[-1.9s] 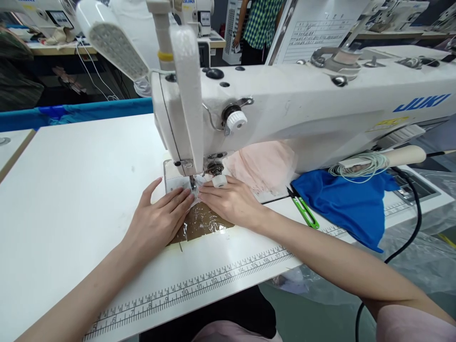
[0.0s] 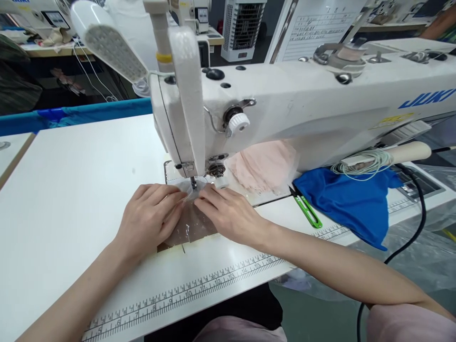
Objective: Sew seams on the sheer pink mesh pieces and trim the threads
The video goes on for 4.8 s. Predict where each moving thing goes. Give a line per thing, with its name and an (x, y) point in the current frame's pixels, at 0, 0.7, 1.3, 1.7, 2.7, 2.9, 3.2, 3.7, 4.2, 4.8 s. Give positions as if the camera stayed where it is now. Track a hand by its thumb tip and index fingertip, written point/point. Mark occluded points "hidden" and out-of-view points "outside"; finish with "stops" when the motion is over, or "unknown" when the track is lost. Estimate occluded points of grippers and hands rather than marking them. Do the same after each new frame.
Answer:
sheer pink mesh piece: (191, 209) (203, 209) (205, 210) (205, 209) (202, 211) (202, 211) (198, 212) (201, 193) (203, 190) (202, 202)
left hand: (180, 202)/(189, 196) (201, 220)/(201, 199) (204, 219)/(201, 198) (205, 218)/(201, 196) unknown
right hand: (209, 204)/(198, 205) (208, 198)/(200, 191) stops

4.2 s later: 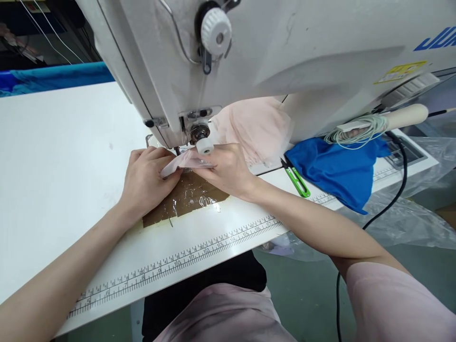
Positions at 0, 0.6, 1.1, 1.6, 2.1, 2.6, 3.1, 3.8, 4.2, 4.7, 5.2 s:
sheer pink mesh piece: (187, 161) (186, 174) (182, 185) (182, 186) (181, 186) (181, 185) (181, 184) (181, 182) (181, 178) (179, 173) (179, 169)
left hand: (180, 166)/(180, 170) (178, 174)/(180, 179) (167, 185)/(186, 171) (168, 185)/(181, 171) (169, 186)/(182, 171) (168, 185)/(182, 171) (169, 184)/(181, 170) (165, 183)/(183, 169) (169, 191)/(187, 174) (168, 186)/(181, 172) (173, 194)/(185, 181)
right hand: (182, 158)/(186, 156) (186, 173)/(181, 172) (189, 184)/(189, 190) (190, 181)/(189, 188) (190, 181)/(188, 189) (190, 181)/(190, 189) (190, 181)/(190, 188) (192, 178)/(188, 185) (191, 176)/(185, 179) (191, 174)/(185, 178) (191, 179)/(186, 181)

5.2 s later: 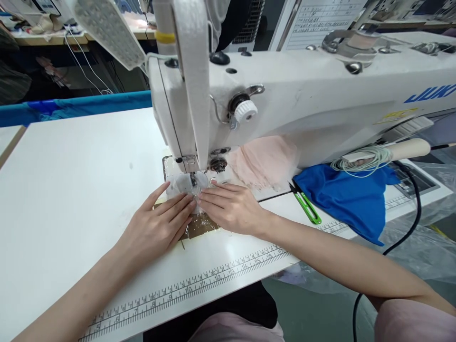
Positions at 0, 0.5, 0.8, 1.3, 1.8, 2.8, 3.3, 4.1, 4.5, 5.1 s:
sheer pink mesh piece: (195, 192) (194, 185) (194, 183) (192, 180) (189, 179) (160, 185) (187, 221) (186, 215) (186, 215) (191, 218)
left hand: (188, 216)/(200, 204) (189, 209)/(196, 192) (191, 215)/(194, 196) (190, 211)/(192, 190) (190, 202)/(193, 181) (190, 216)/(197, 209) (184, 208)/(180, 212) (186, 209)/(190, 207) (194, 214)/(183, 215) (183, 207)/(193, 205)
right hand: (206, 202)/(200, 204) (209, 193)/(199, 194) (210, 198)/(200, 198) (211, 193)/(200, 192) (211, 190)/(198, 187) (220, 185)/(205, 182) (201, 197)/(199, 189) (200, 212)/(200, 204) (199, 206)/(198, 207) (200, 206)/(198, 210)

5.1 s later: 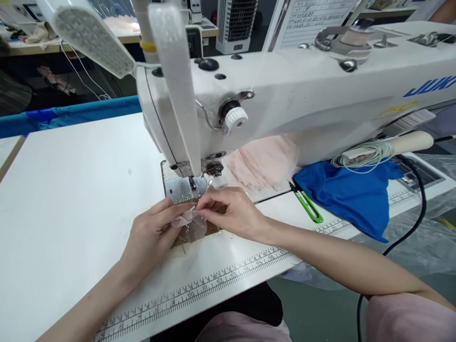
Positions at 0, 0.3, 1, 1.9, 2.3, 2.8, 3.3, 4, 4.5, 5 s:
sheer pink mesh piece: (190, 223) (190, 223) (188, 225) (185, 227) (188, 231) (185, 232) (192, 214) (195, 219) stops
left hand: (182, 213)/(193, 209) (180, 213)/(192, 212) (180, 214)/(190, 214) (184, 217)/(185, 215) (187, 224)/(195, 225) (193, 225)/(197, 229) (190, 215)/(186, 194) (185, 212)/(199, 197) (188, 210)/(200, 194) (187, 209)/(202, 194)
right hand: (199, 211)/(197, 215) (197, 212)/(195, 209) (197, 214)/(194, 213) (200, 218)/(197, 222) (205, 229)/(210, 239) (203, 223)/(207, 230) (202, 198)/(200, 203) (212, 198)/(200, 193) (213, 195)/(206, 195) (213, 195)/(206, 193)

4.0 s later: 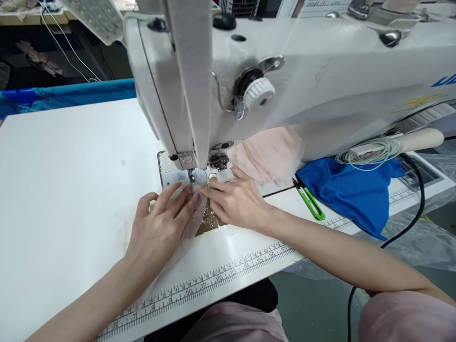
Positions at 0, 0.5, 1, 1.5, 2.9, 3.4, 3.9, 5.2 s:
sheer pink mesh piece: (194, 215) (195, 214) (194, 216) (193, 217) (195, 208) (195, 204) (194, 200) (188, 183)
left hand: (183, 207)/(198, 192) (186, 205)/(200, 189) (186, 204)/(201, 189) (188, 203)/(200, 188) (199, 219)/(196, 218) (195, 223)/(206, 209) (192, 214)/(202, 200) (187, 207)/(202, 194)
right hand: (212, 193)/(199, 187) (213, 190)/(206, 189) (213, 190)/(205, 188) (213, 189)/(201, 185) (213, 201)/(210, 207) (211, 204)/(212, 213) (211, 197)/(209, 205) (207, 190)/(202, 194)

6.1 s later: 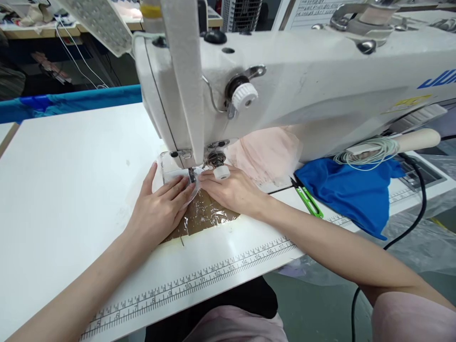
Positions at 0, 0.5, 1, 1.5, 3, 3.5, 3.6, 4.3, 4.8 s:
sheer pink mesh piece: (185, 177) (182, 178) (181, 211) (197, 200) (201, 192) (201, 192) (201, 191) (196, 188) (196, 188)
left hand: (188, 197)/(200, 186) (192, 201)/(195, 184) (171, 193)/(181, 183) (172, 194)/(192, 186) (184, 204)/(201, 187) (184, 202)/(200, 185) (184, 203)/(200, 185) (184, 202)/(193, 187) (186, 203)/(194, 188)
right hand: (208, 183)/(203, 187) (207, 183)/(201, 185) (198, 202)/(185, 202) (199, 198)/(203, 188) (207, 185)/(199, 177) (208, 186)/(201, 181) (207, 187)/(201, 182) (205, 194)/(202, 200) (205, 194)/(203, 202)

